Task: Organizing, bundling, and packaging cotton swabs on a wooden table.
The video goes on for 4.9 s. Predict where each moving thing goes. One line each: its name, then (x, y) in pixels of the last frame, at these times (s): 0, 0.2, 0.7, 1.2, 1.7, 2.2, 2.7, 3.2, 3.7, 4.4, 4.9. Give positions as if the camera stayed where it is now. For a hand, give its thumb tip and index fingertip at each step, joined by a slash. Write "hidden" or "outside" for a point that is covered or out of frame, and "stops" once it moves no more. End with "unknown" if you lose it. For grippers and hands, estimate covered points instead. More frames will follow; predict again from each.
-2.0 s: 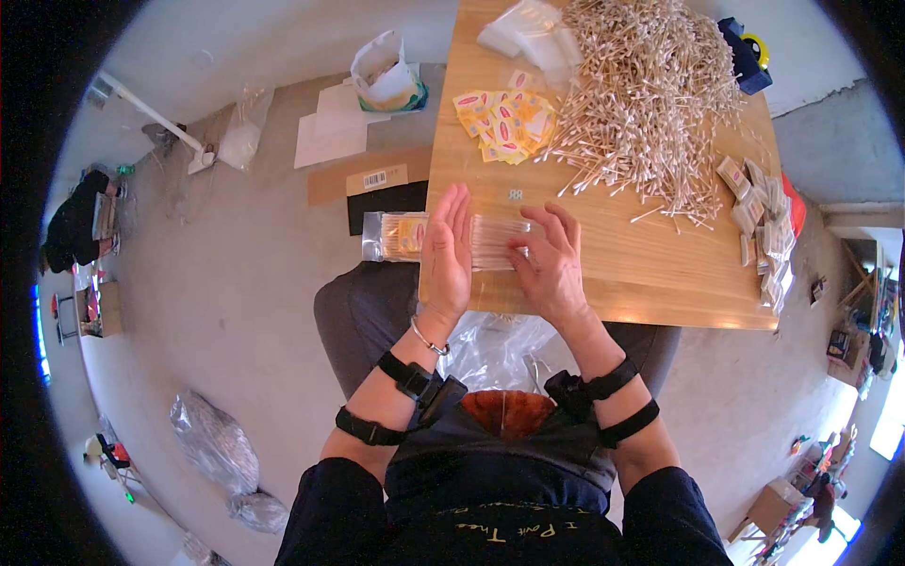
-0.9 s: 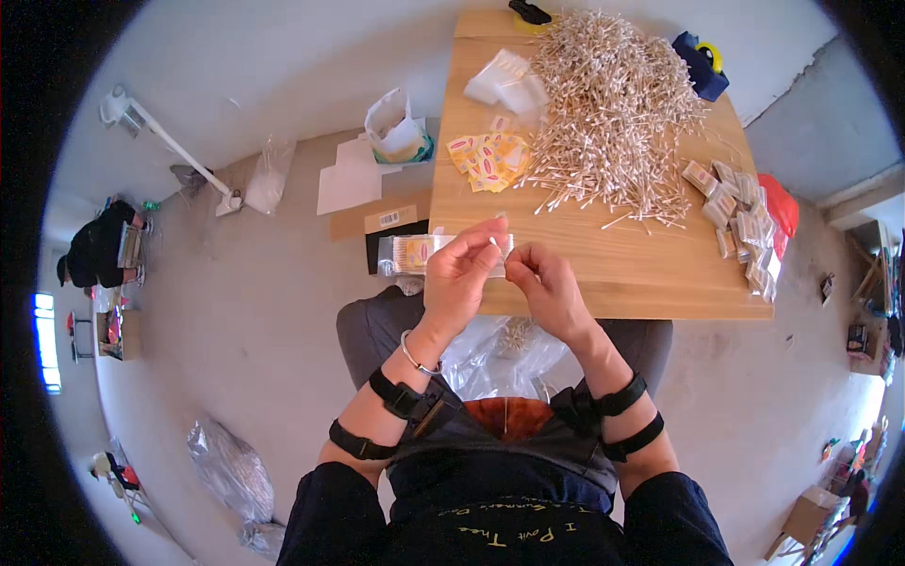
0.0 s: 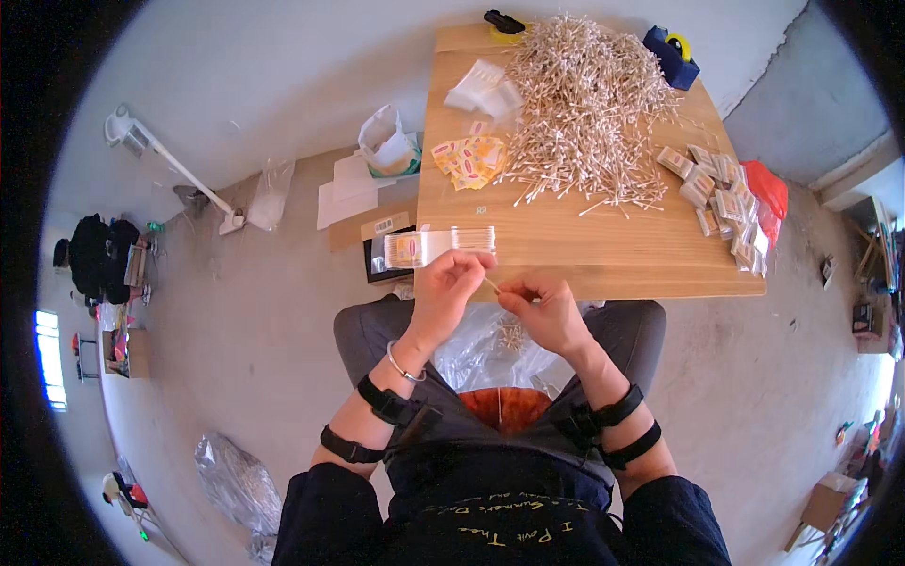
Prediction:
bunch of cotton swabs: (472, 239) (472, 239) (462, 241) (457, 238) stops
left hand: (480, 267)/(485, 265) (472, 304)/(470, 302) (441, 271)/(429, 247) (443, 251)/(434, 227) (436, 240)/(436, 220) (436, 235)/(443, 215) (436, 235)/(449, 217) (428, 234)/(445, 214) (475, 297)/(468, 271) (484, 293)/(470, 260) (487, 292)/(471, 261)
right hand: (502, 298)/(498, 291) (496, 319)/(499, 314) (487, 264)/(487, 260) (469, 298)/(483, 248) (468, 288)/(486, 232) (474, 254)/(489, 216) (498, 226)/(491, 212) (465, 286)/(485, 230) (466, 291)/(483, 232) (476, 286)/(484, 232) unknown

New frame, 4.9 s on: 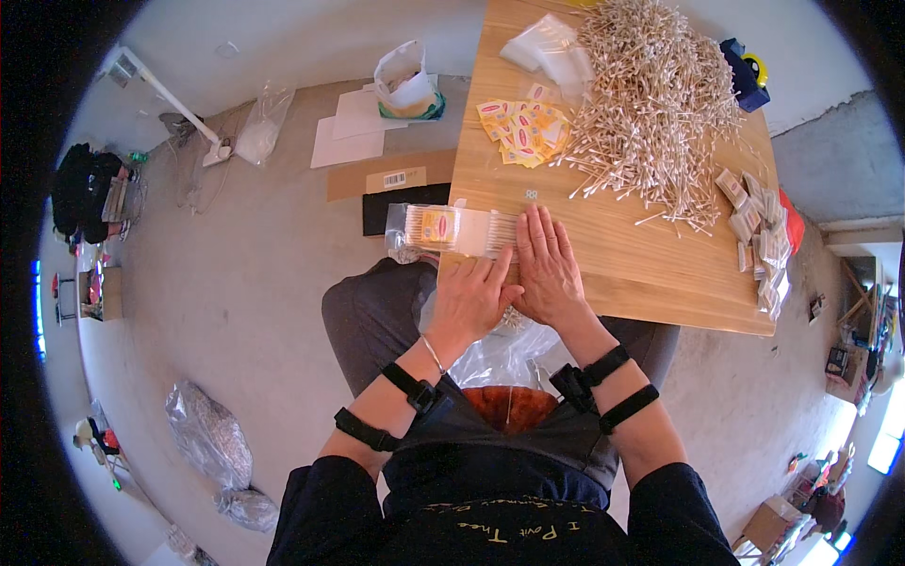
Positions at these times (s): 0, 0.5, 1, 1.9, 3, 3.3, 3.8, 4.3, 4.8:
left hand: (520, 288)/(506, 248) (521, 278)/(508, 237) (522, 273)/(510, 234) (515, 266)/(506, 227) (509, 262)/(503, 219) (503, 224)/(501, 208) (500, 222)/(500, 201) (480, 218)/(492, 195) (472, 221)/(491, 198)

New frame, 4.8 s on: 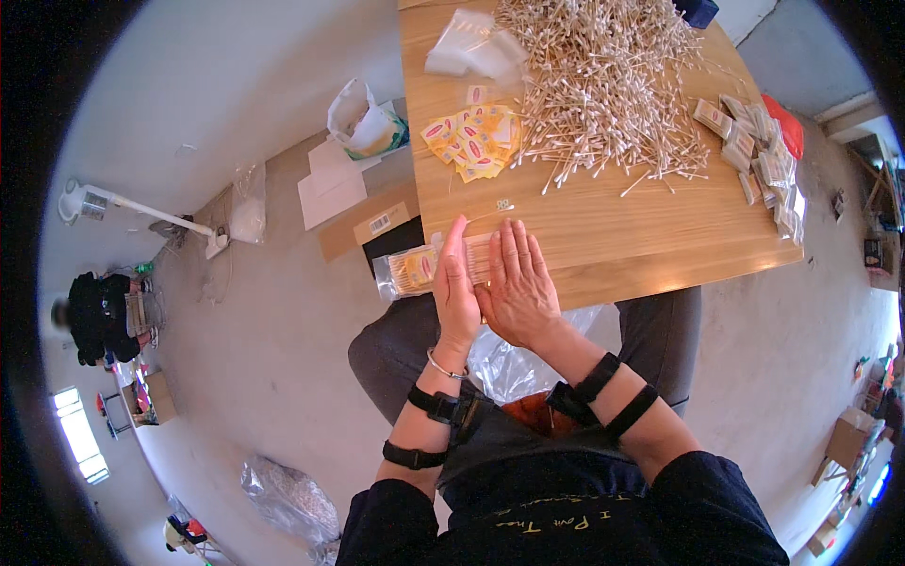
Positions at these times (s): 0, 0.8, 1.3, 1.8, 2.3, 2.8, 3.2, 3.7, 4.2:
clear swab bag with yellow label: (406, 272) (423, 264) (429, 268) (431, 269) (423, 269) (418, 269) (426, 269) (409, 272) (409, 272)
bunch of cotton swabs: (481, 258) (489, 258) (474, 261) (456, 263) (460, 261) (429, 267) hidden hidden hidden
left hand: (451, 253)/(467, 219) (398, 260)/(388, 231) (399, 248)/(398, 226) (401, 248)/(401, 224) (367, 253)/(388, 221) (373, 257)/(396, 220) (393, 252)/(384, 229) (507, 269)/(510, 251) (512, 271)/(515, 261)
right hand: (479, 286)/(502, 234) (481, 292)/(501, 235) (467, 296)/(488, 236) (443, 298)/(462, 237) (475, 245)/(482, 201) (444, 252)/(449, 210) (455, 246)/(449, 211) (588, 209)/(594, 185) (590, 215)/(612, 181)

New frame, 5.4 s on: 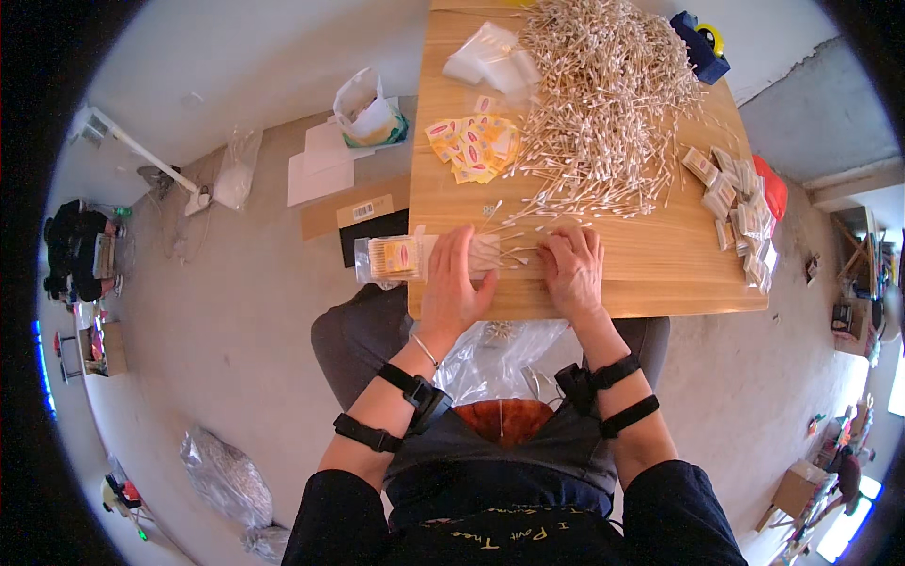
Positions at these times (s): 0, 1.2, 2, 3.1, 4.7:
left hand: (492, 272)/(469, 226) (481, 271)/(480, 238) (496, 274)/(486, 236) (477, 263)/(458, 224) (493, 267)/(469, 220)
right hand: (544, 254)/(545, 241) (506, 276)/(503, 257) (528, 245)/(518, 222) (517, 239)/(513, 212) (556, 230)/(556, 221)

